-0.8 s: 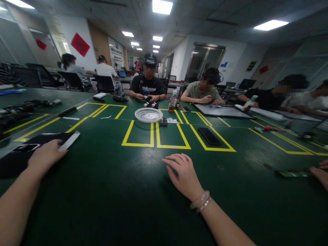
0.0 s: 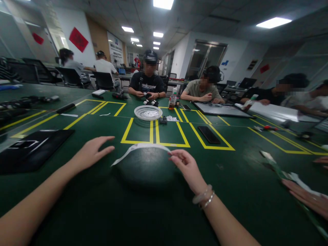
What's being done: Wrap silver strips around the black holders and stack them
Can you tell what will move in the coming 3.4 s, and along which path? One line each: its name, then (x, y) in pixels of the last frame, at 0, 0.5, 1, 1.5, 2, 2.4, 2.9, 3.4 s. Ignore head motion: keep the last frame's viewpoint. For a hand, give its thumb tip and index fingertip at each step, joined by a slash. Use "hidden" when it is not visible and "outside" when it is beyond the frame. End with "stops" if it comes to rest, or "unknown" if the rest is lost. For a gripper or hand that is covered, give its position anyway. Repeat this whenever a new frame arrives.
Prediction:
flat black plastic holder: (34, 150) (40, 145) (128, 157) (140, 169) (137, 166) (138, 167) (75, 134) (33, 149)
flexible silver strip: (139, 146) (183, 142) (184, 141) (162, 119) (125, 173) (128, 174) (74, 141) (46, 149)
left hand: (113, 147)/(113, 139) (63, 145)/(49, 156) (125, 171)/(128, 149) (137, 189)/(142, 172) (137, 186)/(139, 181) (136, 189)/(144, 162) (86, 140)/(77, 128) (64, 148)/(58, 153)
right hand: (171, 157)/(171, 154) (186, 150)/(183, 147) (184, 149)/(185, 142) (168, 164)/(160, 157) (161, 177)/(153, 175) (165, 170)/(156, 163) (165, 171)/(160, 168) (165, 173)/(160, 170)

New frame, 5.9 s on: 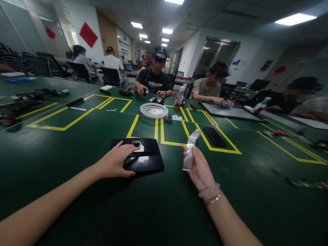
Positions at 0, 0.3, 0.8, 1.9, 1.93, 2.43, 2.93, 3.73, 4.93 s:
flat black plastic holder: (136, 154) (144, 161) (142, 160) (119, 139) (115, 137) (58, 133) (61, 136) (61, 136) (132, 148)
flexible silver strip: (190, 143) (179, 134) (130, 169) (112, 149) (107, 146) (66, 138) (70, 145) (137, 164) (191, 145)
left hand: (133, 171)/(140, 149) (138, 180)/(149, 159) (140, 178)/(143, 174) (122, 154)/(122, 136) (118, 150)/(117, 134) (81, 136)/(72, 132) (84, 140)/(84, 143) (136, 168)/(143, 157) (128, 163)/(131, 142)
right hand: (191, 146)/(189, 145) (180, 153)/(177, 148) (165, 174)/(158, 170) (170, 166)/(164, 160) (169, 166)/(164, 160) (169, 167)/(164, 161) (165, 172)/(164, 174) (163, 177)/(160, 172) (192, 151)/(188, 148)

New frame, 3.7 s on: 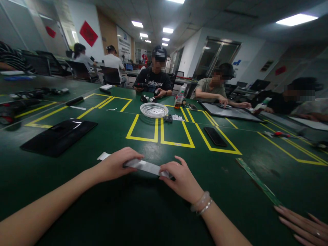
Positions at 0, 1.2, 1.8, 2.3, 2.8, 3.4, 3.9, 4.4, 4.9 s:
flat black plastic holder: (61, 136) (132, 148) (147, 165) (142, 163) (142, 163) (83, 128) (49, 137) stops
flexible silver strip: (136, 164) (191, 145) (189, 136) (133, 168) (132, 169) (83, 136) (55, 140) (77, 137) (135, 167)
left hand: (136, 168)/(143, 157) (128, 163)/(131, 141) (139, 183)/(148, 158) (139, 180)/(144, 172) (139, 185)/(148, 158) (98, 137)/(89, 124) (76, 139)/(59, 143) (89, 136)/(85, 126) (131, 170)/(145, 156)
right hand: (162, 177)/(160, 172) (192, 151)/(188, 148) (187, 150)/(188, 140) (162, 177)/(154, 171) (165, 171)/(158, 162) (167, 170)/(160, 166) (166, 172)/(160, 170) (166, 172)/(159, 170) (160, 181)/(156, 173)

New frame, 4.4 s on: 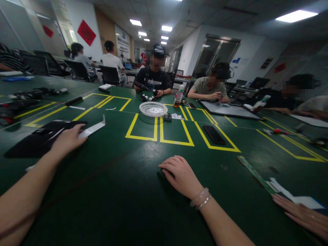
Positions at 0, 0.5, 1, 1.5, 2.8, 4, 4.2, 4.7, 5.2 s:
flat black plastic holder: (47, 137) (47, 137) (47, 137) (48, 136) (142, 162) (121, 139) (101, 131) (44, 139) (46, 139)
flexible silver strip: (77, 137) (135, 165) (138, 152) (186, 132) (138, 131) (109, 146) (92, 139) (52, 141) (58, 143)
left hand: (88, 135)/(85, 125) (131, 168)/(145, 154) (120, 146)/(122, 131) (76, 137)/(64, 140) (142, 193)/(146, 174) (121, 154)/(123, 136) (107, 141)/(102, 128) (71, 134)/(56, 135) (76, 138)/(71, 143)
right hand: (165, 170)/(159, 168) (160, 179)/(156, 171) (169, 162)/(167, 157) (191, 144)/(187, 143) (167, 166)/(160, 163) (171, 161)/(168, 159) (170, 163)/(168, 161) (169, 165)/(167, 164) (169, 166)/(166, 165)

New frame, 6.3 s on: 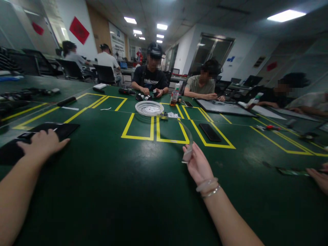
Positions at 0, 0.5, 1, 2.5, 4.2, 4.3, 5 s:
flat black plastic holder: (37, 141) (60, 137) (140, 161) (139, 161) (27, 144) stops
flexible silver strip: (190, 138) (198, 145) (198, 144) (126, 169) (55, 141) (89, 139) (139, 141)
left hand: (75, 135)/(69, 138) (80, 136)/(68, 132) (137, 180)/(143, 153) (137, 184)/(144, 155) (69, 137)/(69, 136) (89, 137)/(96, 128) (113, 144)/(112, 132)
right hand: (191, 143)/(192, 143) (197, 148)/(196, 146) (196, 145)/(198, 141) (167, 163)/(159, 157) (171, 164)/(167, 166) (168, 165)/(162, 166) (167, 158)/(166, 151)

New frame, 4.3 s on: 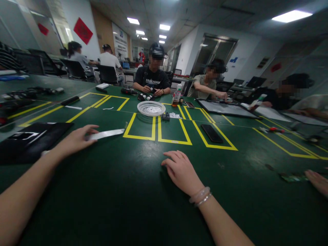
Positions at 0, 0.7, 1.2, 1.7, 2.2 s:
flat black plastic holder: (32, 141) (32, 141) (58, 137) (83, 132) (142, 162)
flexible silver strip: (91, 138) (140, 141) (193, 134) (196, 144) (197, 137)
left hand: (92, 136)/(98, 127) (115, 143)/(114, 132) unknown
right hand: (169, 165)/(163, 166) (168, 158)/(167, 151) (194, 145)/(195, 143) (195, 147)/(194, 144) (194, 142)/(197, 137)

